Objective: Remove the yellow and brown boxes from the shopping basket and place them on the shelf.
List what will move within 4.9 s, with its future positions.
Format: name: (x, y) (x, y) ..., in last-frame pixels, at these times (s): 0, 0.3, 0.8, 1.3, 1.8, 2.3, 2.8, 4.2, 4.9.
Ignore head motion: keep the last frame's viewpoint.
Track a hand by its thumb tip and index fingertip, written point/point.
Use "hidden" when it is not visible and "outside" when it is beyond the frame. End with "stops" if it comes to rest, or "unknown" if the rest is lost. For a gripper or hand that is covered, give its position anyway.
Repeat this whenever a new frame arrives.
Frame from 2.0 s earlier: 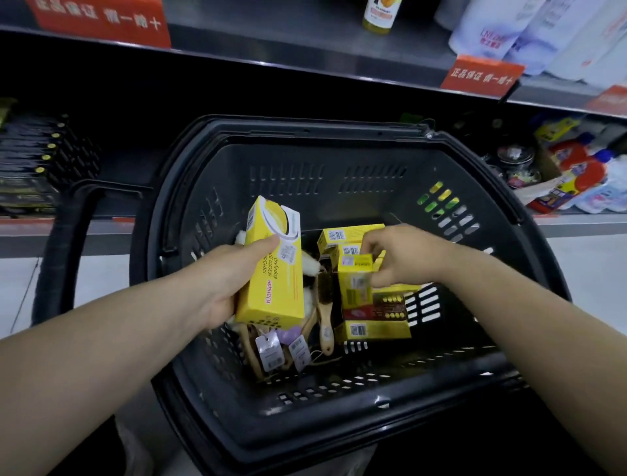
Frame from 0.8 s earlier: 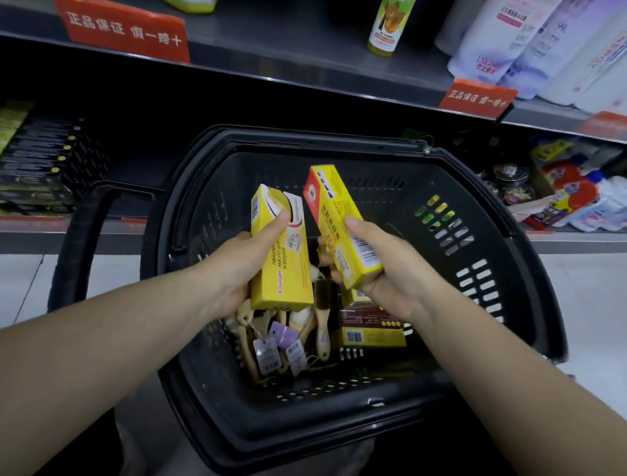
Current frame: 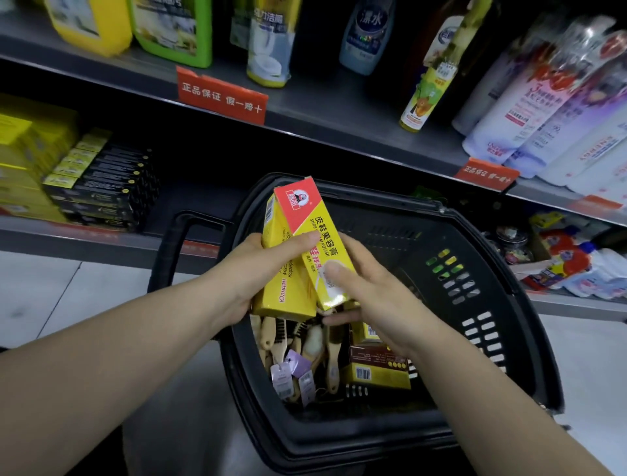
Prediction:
yellow box with white swirl: (282, 275) (209, 241) (29, 185) (38, 189) outside (16, 181) outside (5, 168) (102, 209)
yellow box with red end: (315, 242) (245, 199) (90, 138) (54, 147) (66, 153) (73, 160) (63, 134) outside outside
left hand: (321, 239)/(299, 242) (242, 191)/(250, 213) (40, 158)/(50, 179) (64, 154)/(61, 182) (15, 135)/(36, 170) (60, 157)/(40, 178) (1, 169)/outside (46, 176)/(28, 164) (104, 195)/(95, 177)
right hand: (322, 261)/(320, 234) (279, 218)/(264, 219) (118, 158)/(126, 148) (62, 185)/(78, 150) (83, 146)/(66, 161) (39, 150)/(95, 169) (53, 149)/(73, 151) (59, 157)/outside (117, 210)/(128, 203)

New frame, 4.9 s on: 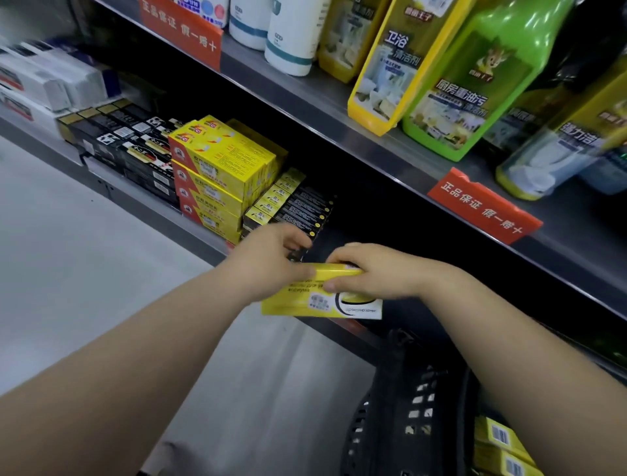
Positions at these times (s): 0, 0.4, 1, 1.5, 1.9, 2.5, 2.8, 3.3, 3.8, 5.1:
yellow box with white swirl: (321, 293) (367, 287) (328, 283) (344, 293) stops
left hand: (318, 269)/(314, 245) (304, 261)/(307, 249) (301, 265)/(307, 259) (340, 280)/(349, 274) (506, 384)/(499, 361) outside outside outside/(574, 460) outside (526, 449)/(516, 438)
right hand: (321, 287)/(325, 274) (382, 289)/(388, 281) (342, 294)/(340, 263) (357, 279)/(348, 262) (504, 357)/(492, 354) outside outside outside outside/(581, 466) outside

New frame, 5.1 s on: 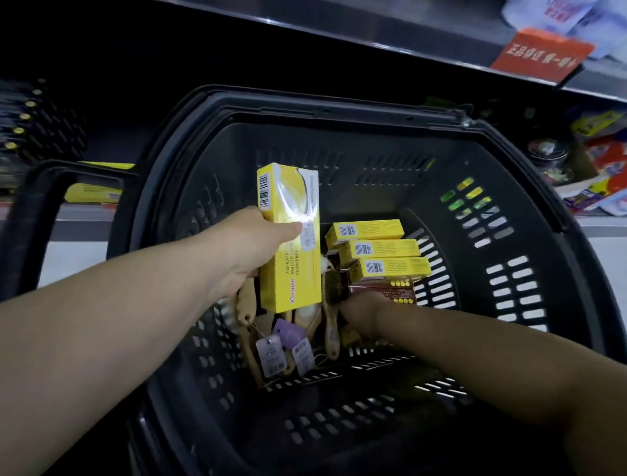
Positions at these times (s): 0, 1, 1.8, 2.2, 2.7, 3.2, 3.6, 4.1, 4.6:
yellow box with white swirl: (290, 238) (270, 215) outside outside outside outside outside (24, 141) (125, 126)
yellow box with white swirl: (353, 337) (324, 178) (19, 65) (111, 137) (106, 161) (97, 151) stops
left hand: (300, 224)/(298, 221) (328, 166)/(320, 185) outside outside outside outside (6, 132)/outside (9, 157)/outside outside
right hand: (358, 324)/(347, 310) (336, 233)/(360, 184) (63, 62)/(44, 66) (133, 138)/(131, 110) (146, 178)/(115, 137) (79, 141)/(71, 121) outside (37, 145)/(38, 129) (140, 126)/(136, 100)

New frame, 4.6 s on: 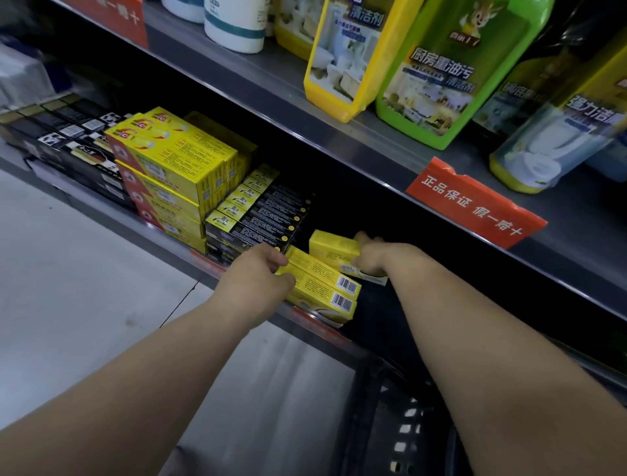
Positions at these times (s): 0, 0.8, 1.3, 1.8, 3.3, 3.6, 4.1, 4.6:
yellow box with white swirl: (345, 255) (332, 263) stops
left hand: (291, 271)/(289, 262) (332, 270)/(336, 265) outside outside outside outside (537, 474)/(512, 462) outside/(537, 464)
right hand: (354, 258)/(356, 233) (350, 272)/(350, 246) (572, 455)/(548, 434) outside outside outside outside outside/(562, 456)

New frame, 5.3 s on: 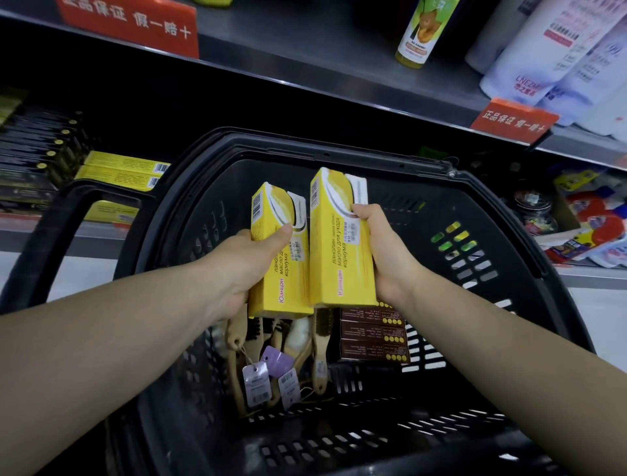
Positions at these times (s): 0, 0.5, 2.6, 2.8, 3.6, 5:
yellow box with white swirl: (280, 251) (257, 243) outside outside outside outside
yellow box with white swirl: (341, 238) (297, 249) outside outside outside (148, 137)
yellow box with white swirl: (360, 265) (360, 265) (98, 109) (137, 124) (138, 152) (142, 150)
left hand: (291, 225)/(281, 239) (305, 233)/(265, 230) outside outside outside outside
right hand: (346, 209)/(324, 223) (354, 242)/(358, 237) (96, 106)/(93, 116) (134, 120)/(150, 115) (166, 168)/(149, 145) (167, 147)/(174, 124)

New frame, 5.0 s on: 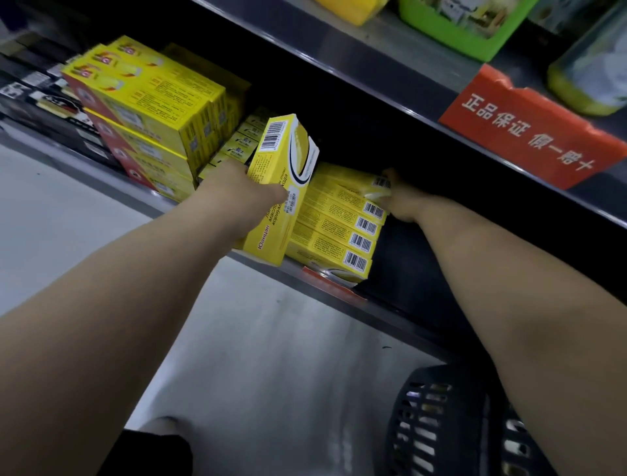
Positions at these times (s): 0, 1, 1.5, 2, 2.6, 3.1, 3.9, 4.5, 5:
yellow box with white swirl: (279, 189) (350, 225) (369, 161) (355, 171) (367, 178) stops
left hand: (287, 184)/(269, 191) (325, 215)/(314, 170) (330, 214)/(334, 204) (350, 215)/(353, 207) (549, 359)/(557, 341) outside outside outside outside
right hand: (370, 199)/(381, 173) (362, 232)/(360, 200) (382, 176)/(387, 148) (375, 195)/(369, 177) (536, 327)/(511, 298) outside outside outside outside

